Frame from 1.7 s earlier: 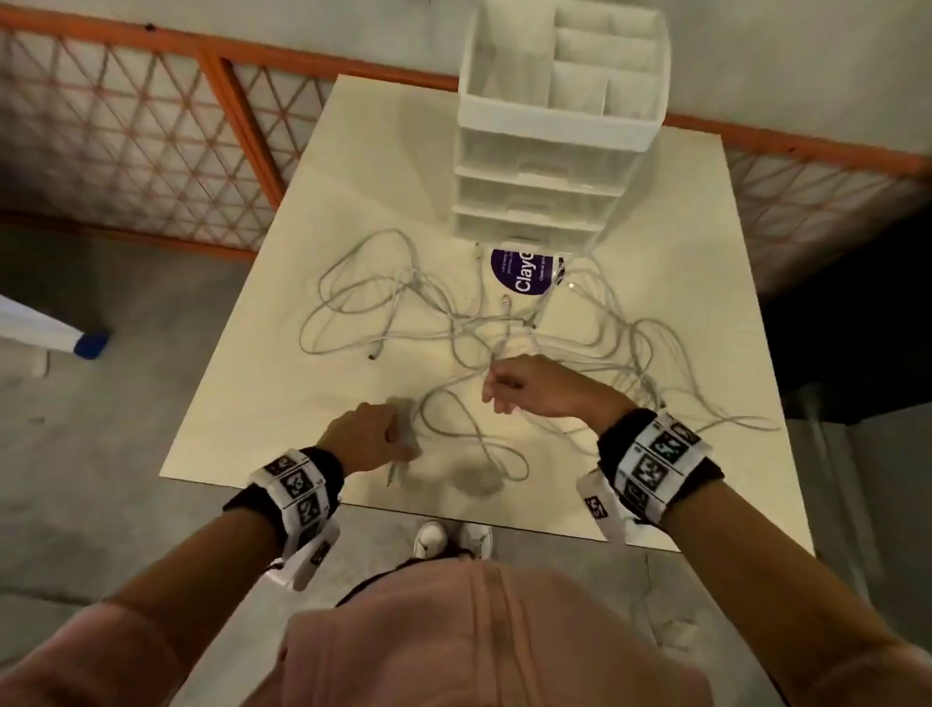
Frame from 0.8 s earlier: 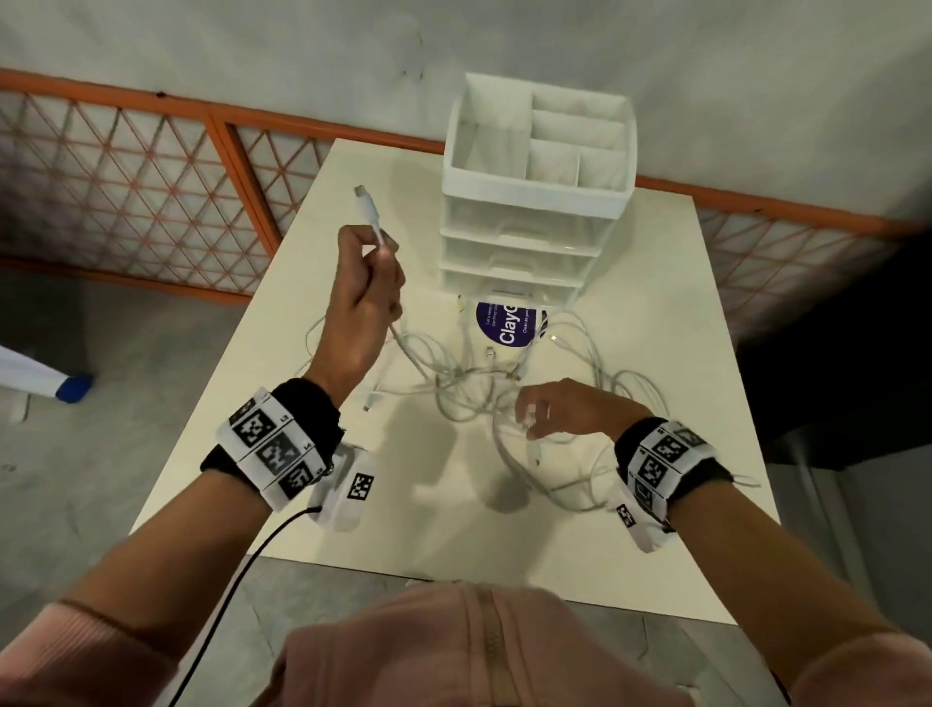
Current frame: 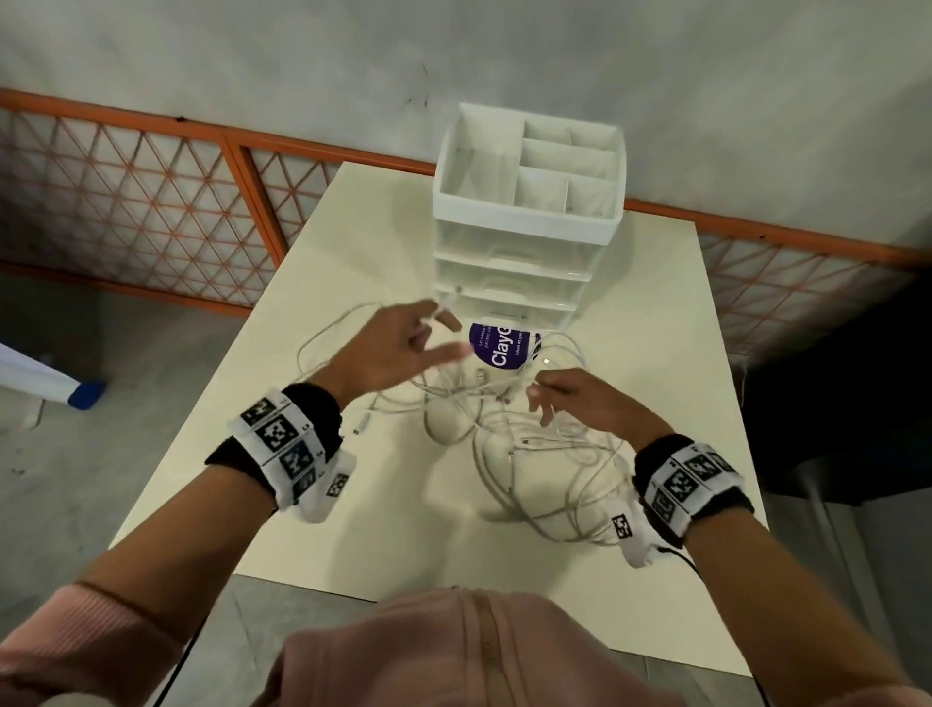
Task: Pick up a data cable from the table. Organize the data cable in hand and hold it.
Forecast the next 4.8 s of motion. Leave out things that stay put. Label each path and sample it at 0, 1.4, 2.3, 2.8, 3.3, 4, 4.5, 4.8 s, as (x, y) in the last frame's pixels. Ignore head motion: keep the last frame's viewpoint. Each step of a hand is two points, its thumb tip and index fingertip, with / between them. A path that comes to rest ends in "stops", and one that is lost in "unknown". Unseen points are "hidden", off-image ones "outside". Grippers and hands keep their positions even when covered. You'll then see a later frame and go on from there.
bunch of white data cables: (495, 423) (494, 417) (477, 430) (485, 424) (471, 441) (496, 448) (501, 419) (507, 413)
left hand: (471, 343)/(458, 335) (487, 394)/(481, 400) (440, 387)/(445, 419) (453, 343)/(466, 361) (421, 289)/(428, 321) (494, 373)/(496, 383) (412, 340)/(419, 356) (407, 394)/(407, 411)
right hand: (525, 389)/(532, 411) (509, 349)/(515, 368) (527, 412)/(515, 395) (517, 301)/(524, 294) (481, 393)/(486, 420) (478, 344)/(500, 374) (584, 416)/(581, 434) (646, 269)/(633, 274)

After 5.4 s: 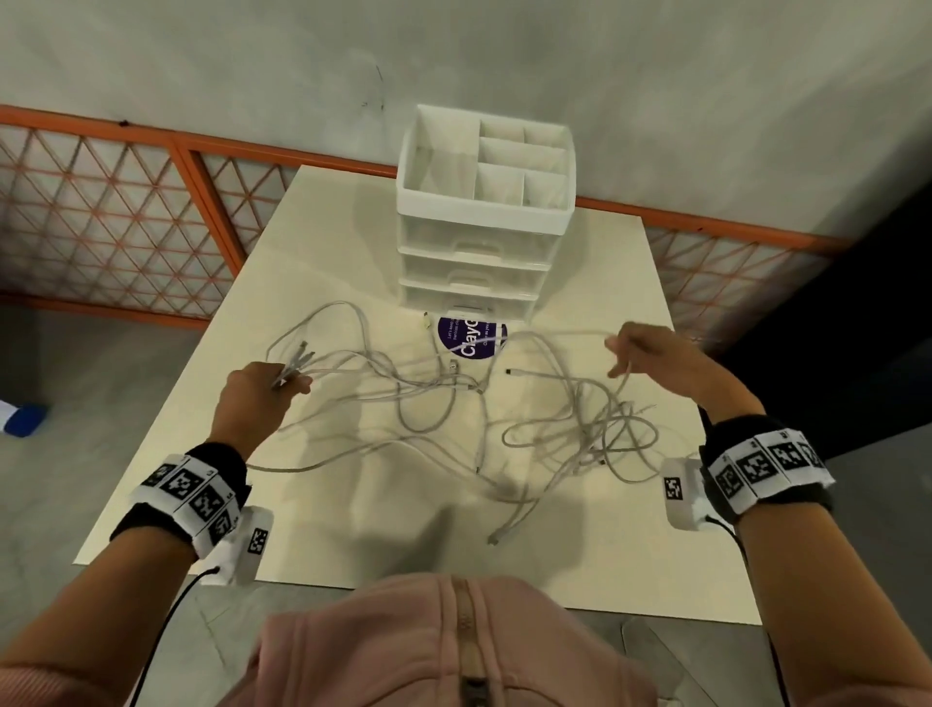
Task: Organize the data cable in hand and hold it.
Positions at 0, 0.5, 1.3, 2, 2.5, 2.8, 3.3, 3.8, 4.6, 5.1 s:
bunch of white data cables: (459, 391) (463, 389) (475, 411) (494, 449) (472, 520) (466, 518) (444, 528) (439, 437) (434, 425) (440, 437)
left hand: (305, 378)/(304, 392) (349, 394)/(346, 380) (453, 327)/(444, 354) (418, 473)/(396, 471) (395, 546)/(369, 544) (387, 544)/(364, 534) (378, 549)/(364, 539) (438, 418)/(419, 424) (356, 300)/(343, 339) (474, 369)/(459, 351)
right hand: (600, 341)/(623, 363) (547, 285)/(545, 298) (572, 385)/(569, 407) (616, 442)/(668, 488) (601, 512)/(628, 552) (574, 507)/(574, 495) (558, 492)/(538, 489) (498, 403)/(499, 400) (567, 400)/(555, 403) (498, 371)/(488, 368)

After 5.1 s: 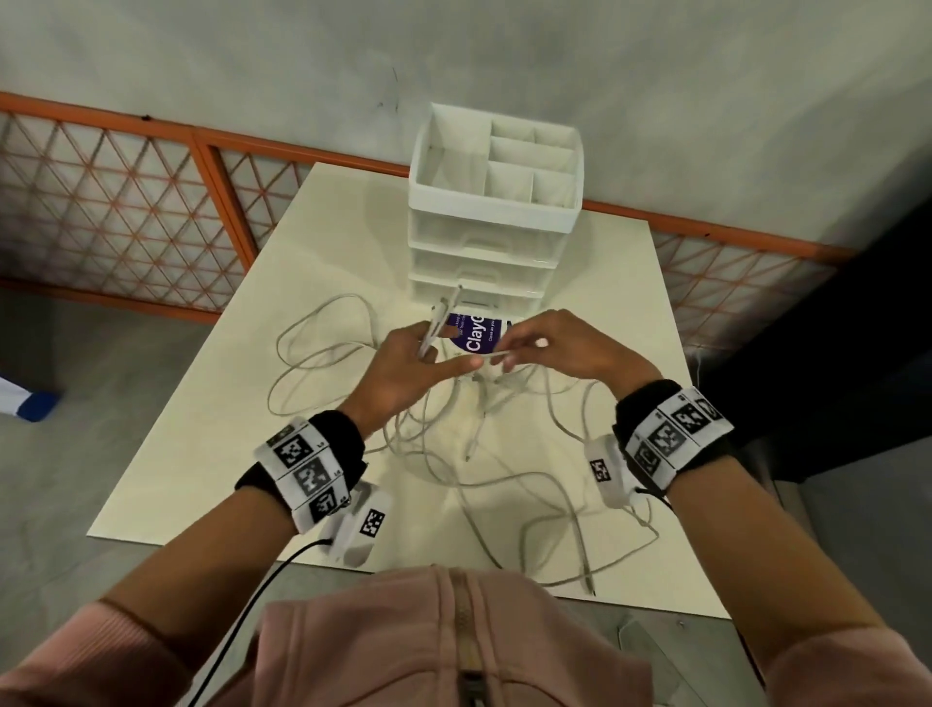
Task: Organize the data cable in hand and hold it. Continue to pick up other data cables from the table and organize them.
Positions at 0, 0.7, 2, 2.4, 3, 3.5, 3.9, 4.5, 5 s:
bunch of white data cables: (444, 423) (457, 423) (465, 459) (451, 457) (462, 440) (483, 420) (486, 425) (487, 423) (484, 418)
left hand: (479, 356)/(465, 339) (395, 304)/(391, 331) (395, 498)/(395, 490) (432, 440)/(406, 441) (477, 380)/(440, 385) (489, 329)/(473, 342) (493, 326)/(484, 345) (502, 318)/(508, 349) (499, 315)/(505, 346)
right hand: (502, 361)/(492, 358) (618, 405)/(612, 412) (609, 496)/(615, 503) (619, 397)/(619, 389) (602, 386)/(593, 376) (508, 328)/(505, 324) (488, 359)/(495, 340) (512, 307)/(510, 301) (519, 303)/(499, 287)

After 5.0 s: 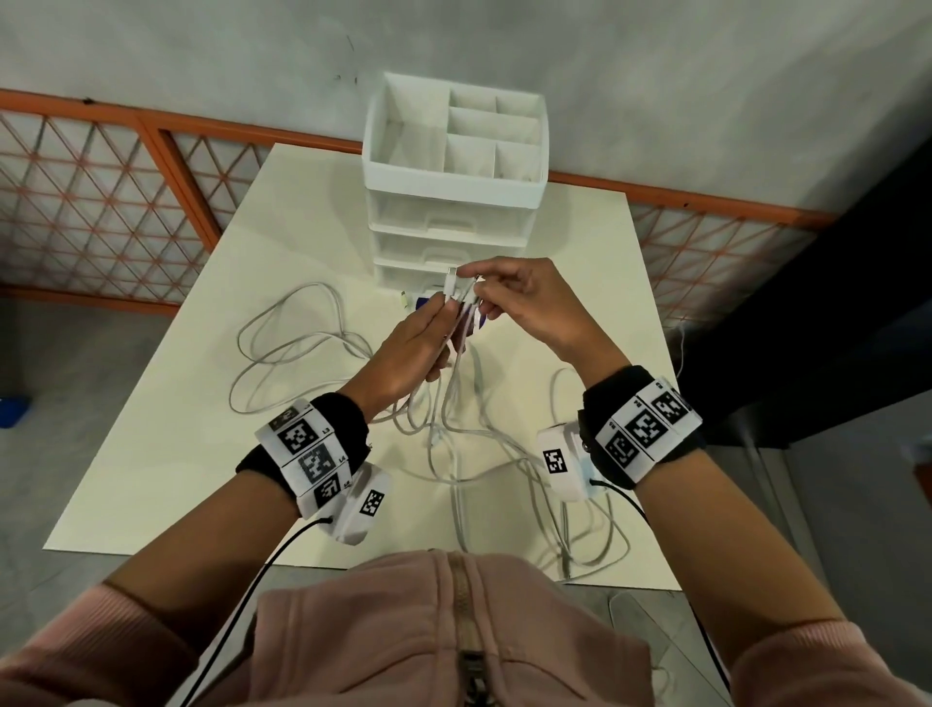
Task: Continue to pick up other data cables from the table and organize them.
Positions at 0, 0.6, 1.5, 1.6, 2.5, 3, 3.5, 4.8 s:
bunch of white data cables: (449, 408) (439, 385) (485, 329) (483, 314) (515, 302) (512, 258) (462, 283) (467, 267)
left hand: (458, 300)/(466, 333) (441, 247)/(453, 279) (431, 246)/(424, 272) (431, 225)/(424, 251) (425, 154)/(421, 185) (403, 142)/(404, 175) (421, 266)/(393, 227) (437, 144)/(413, 190)
right hand: (480, 286)/(459, 270) (420, 349)/(424, 294) (474, 334)/(476, 315) (485, 340)/(489, 291) (574, 375)/(564, 363) (487, 282)/(501, 297) (498, 265)/(510, 299) (498, 371)/(520, 295)

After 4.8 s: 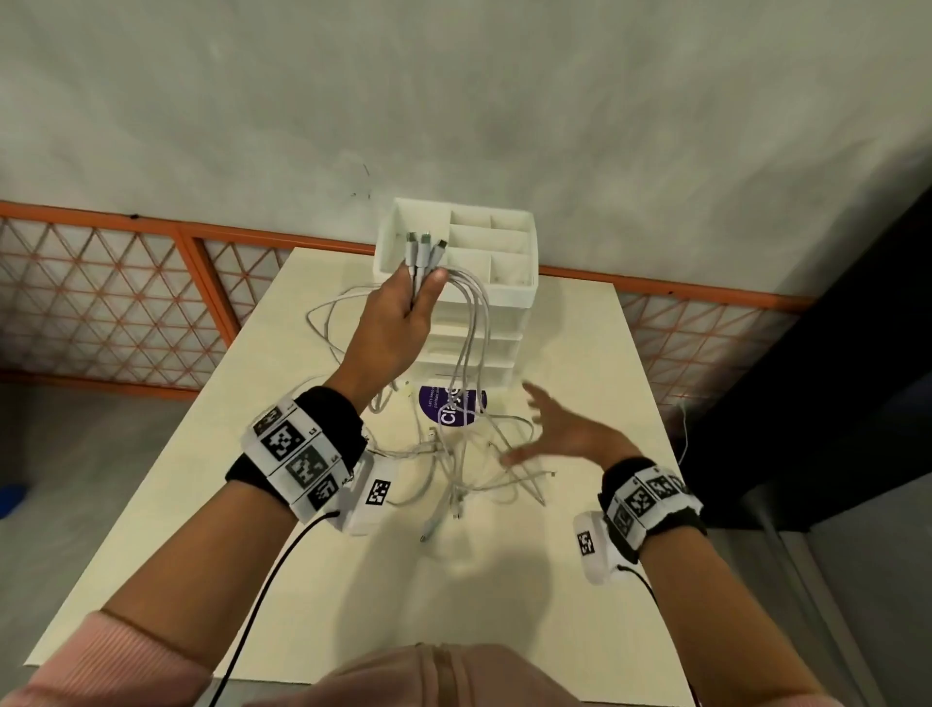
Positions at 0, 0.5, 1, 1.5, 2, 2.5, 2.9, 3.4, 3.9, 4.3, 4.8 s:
bunch of white data cables: (466, 372) (456, 345) (435, 408) (432, 548) (389, 579) (396, 499) (385, 481) (396, 488) (404, 487) (415, 514) (382, 504)
left hand: (439, 269)/(417, 307) (370, 224)/(368, 271) (400, 340)/(356, 385) (362, 557)/(328, 557) (372, 528)/(316, 536) (379, 405)/(379, 439) (309, 360)/(336, 393) (290, 340)/(289, 386) (333, 369)/(337, 392) (346, 477)/(333, 477) (353, 421)/(315, 447)
right hand: (498, 464)/(518, 387) (494, 434)/(515, 463) (549, 385)/(567, 421) (536, 562)/(552, 550) (453, 512)/(447, 511) (403, 410)/(418, 394) (390, 395)/(402, 439) (473, 355)/(490, 384) (472, 361)/(506, 405) (522, 512)/(550, 524) (445, 474)/(444, 460)

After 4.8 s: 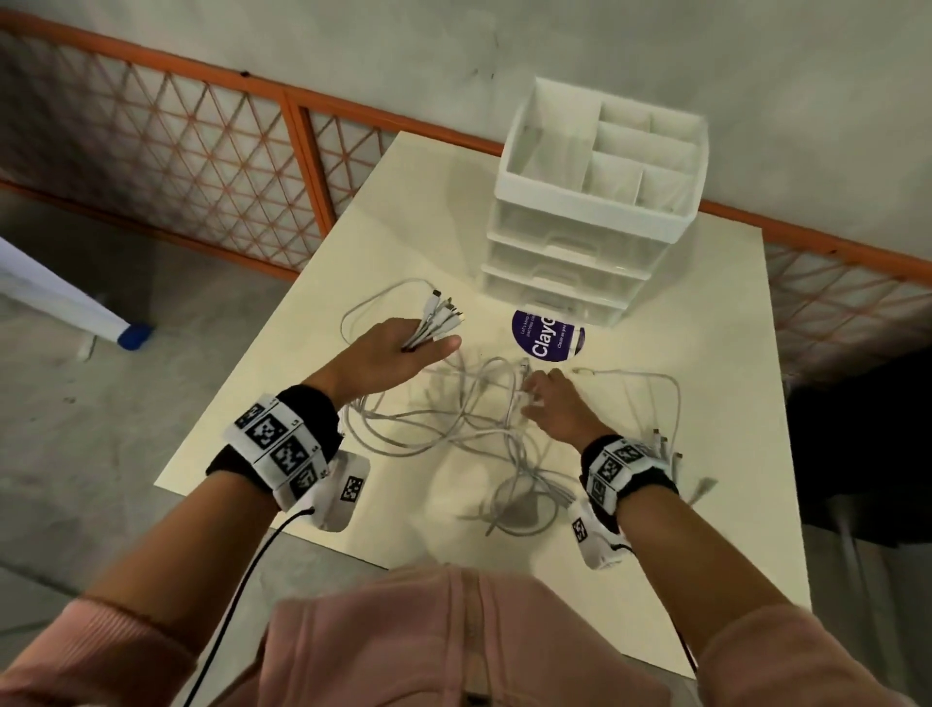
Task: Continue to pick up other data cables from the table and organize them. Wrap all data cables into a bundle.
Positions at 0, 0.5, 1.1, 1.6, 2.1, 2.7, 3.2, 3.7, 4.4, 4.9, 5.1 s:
bunch of white data cables: (466, 426) (498, 417) (499, 390) (562, 355) (624, 341) (620, 310) (609, 366) (605, 376) (625, 304) (634, 302) (645, 296)
left hand: (457, 339)/(415, 359) (474, 301)/(446, 304) (500, 216)/(503, 271) (528, 278)/(492, 288) (554, 268)/(535, 299) (482, 288)/(466, 313) (604, 314)/(596, 320) (591, 335)/(592, 333) (563, 223)/(566, 236) (570, 197)/(574, 205) (583, 172)/(580, 189)
right hand: (528, 408)/(528, 392) (547, 232)/(545, 237) (465, 377)/(471, 389) (568, 357)/(584, 367) (592, 395)/(608, 388) (643, 346)/(649, 349) (592, 376)/(613, 386) (578, 380)/(594, 394) (652, 309)/(645, 355) (646, 344)/(662, 344) (652, 362)/(666, 358)

